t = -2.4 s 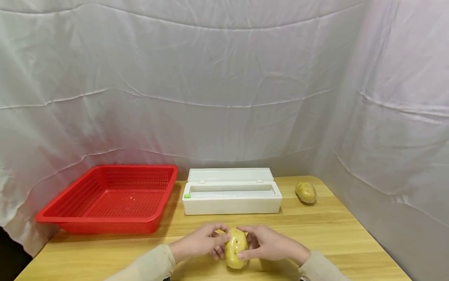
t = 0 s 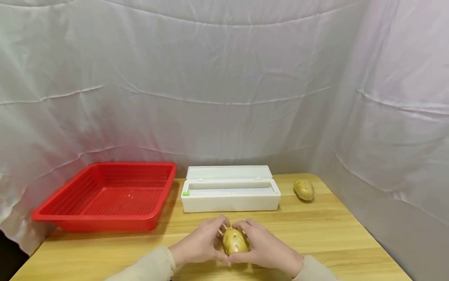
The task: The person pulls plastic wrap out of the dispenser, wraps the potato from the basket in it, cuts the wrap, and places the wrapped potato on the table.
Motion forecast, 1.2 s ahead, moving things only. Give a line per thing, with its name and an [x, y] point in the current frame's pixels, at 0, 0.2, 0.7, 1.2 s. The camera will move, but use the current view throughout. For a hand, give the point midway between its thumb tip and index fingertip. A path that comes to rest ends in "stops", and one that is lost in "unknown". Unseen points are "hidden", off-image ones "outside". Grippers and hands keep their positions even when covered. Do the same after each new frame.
plastic-wrapped yellow potato: [235, 243] [237, 242] [269, 226] [297, 209]
left hand: [233, 245] [231, 243] [223, 236] [217, 236]
right hand: [231, 241] [235, 240] [267, 224] [295, 206]

